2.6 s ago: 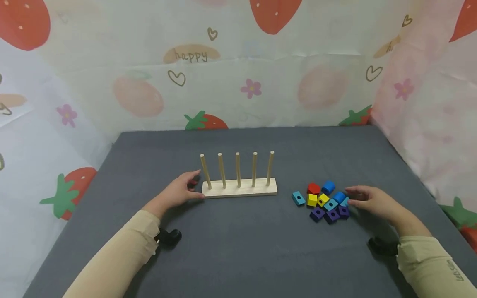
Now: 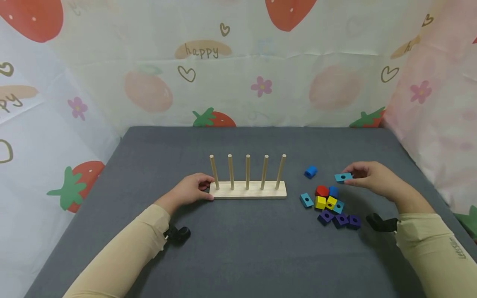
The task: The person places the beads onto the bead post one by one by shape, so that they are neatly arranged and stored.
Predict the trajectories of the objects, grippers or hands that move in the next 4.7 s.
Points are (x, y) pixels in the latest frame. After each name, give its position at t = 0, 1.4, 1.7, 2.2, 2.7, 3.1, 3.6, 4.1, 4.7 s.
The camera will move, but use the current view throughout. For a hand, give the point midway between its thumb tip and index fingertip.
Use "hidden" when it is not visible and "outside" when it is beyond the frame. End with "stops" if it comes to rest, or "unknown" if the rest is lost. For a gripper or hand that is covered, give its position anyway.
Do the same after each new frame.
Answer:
light blue wooden bead: (343, 177) (217, 151) (211, 153) (211, 156) (213, 158) (214, 162) (217, 179) (218, 183) (217, 186)
right hand: (332, 177) (218, 152) (213, 154) (212, 157) (214, 159) (217, 161) (218, 177) (220, 181) (222, 182)

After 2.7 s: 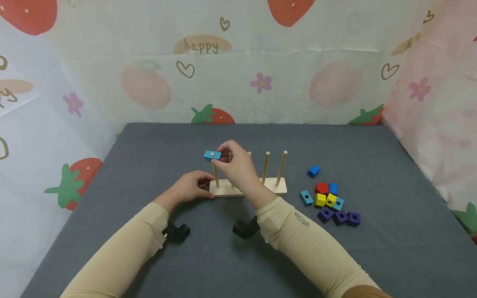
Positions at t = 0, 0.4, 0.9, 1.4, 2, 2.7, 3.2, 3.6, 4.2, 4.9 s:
light blue wooden bead: (212, 156) (213, 160) (216, 177) (217, 181) (217, 184) stops
right hand: (214, 157) (217, 158) (217, 175) (219, 179) (221, 180) (223, 175) (224, 158) (228, 149) (285, 149) (325, 181)

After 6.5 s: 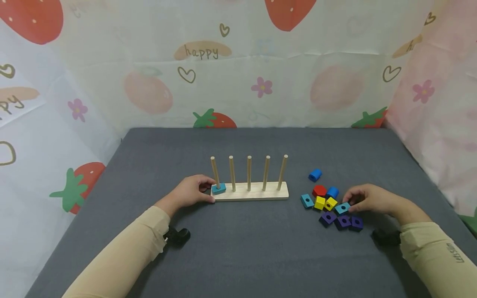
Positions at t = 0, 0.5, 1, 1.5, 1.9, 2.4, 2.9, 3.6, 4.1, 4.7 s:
light blue wooden bead: (342, 209) (344, 184) (320, 153) (286, 138) (255, 141) (226, 147) (213, 153) (211, 155) (212, 159) (214, 168)
right hand: (335, 203) (337, 181) (314, 154) (283, 140) (255, 143) (229, 149) (215, 153) (214, 156) (214, 161) (219, 161)

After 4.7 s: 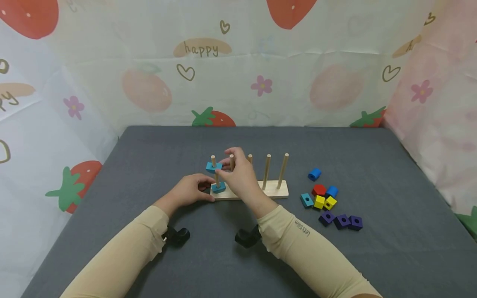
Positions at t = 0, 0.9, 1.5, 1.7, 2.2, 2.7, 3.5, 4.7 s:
light blue wooden bead: (214, 167) (217, 183) stops
right hand: (219, 160) (220, 179) (221, 177) (222, 177) (228, 176) (249, 182) (296, 186) (293, 198)

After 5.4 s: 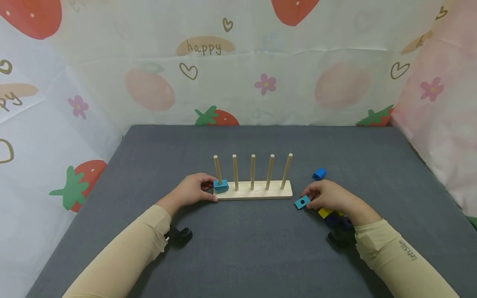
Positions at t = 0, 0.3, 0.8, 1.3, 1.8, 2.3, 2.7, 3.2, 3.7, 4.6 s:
light blue wooden bead: (302, 202) (302, 199) (307, 162) (286, 136) (238, 143) (217, 152) (214, 152) (214, 156) (215, 161) (219, 177)
right hand: (297, 199) (297, 195) (303, 163) (281, 138) (239, 145) (219, 152) (216, 152) (216, 157) (218, 160) (222, 174)

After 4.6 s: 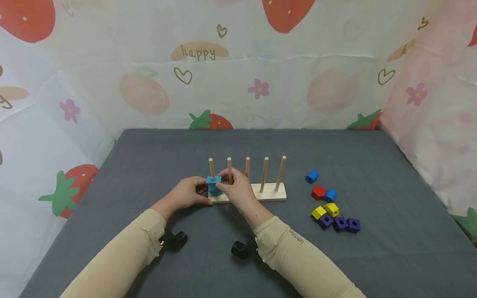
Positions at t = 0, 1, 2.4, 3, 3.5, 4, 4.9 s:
yellow cube bead: (332, 209) (332, 209) (332, 209) (332, 209) (332, 209) (332, 210) (329, 186)
right hand: (216, 177) (220, 177) (279, 170) (318, 180) (323, 200) (319, 206) (315, 185)

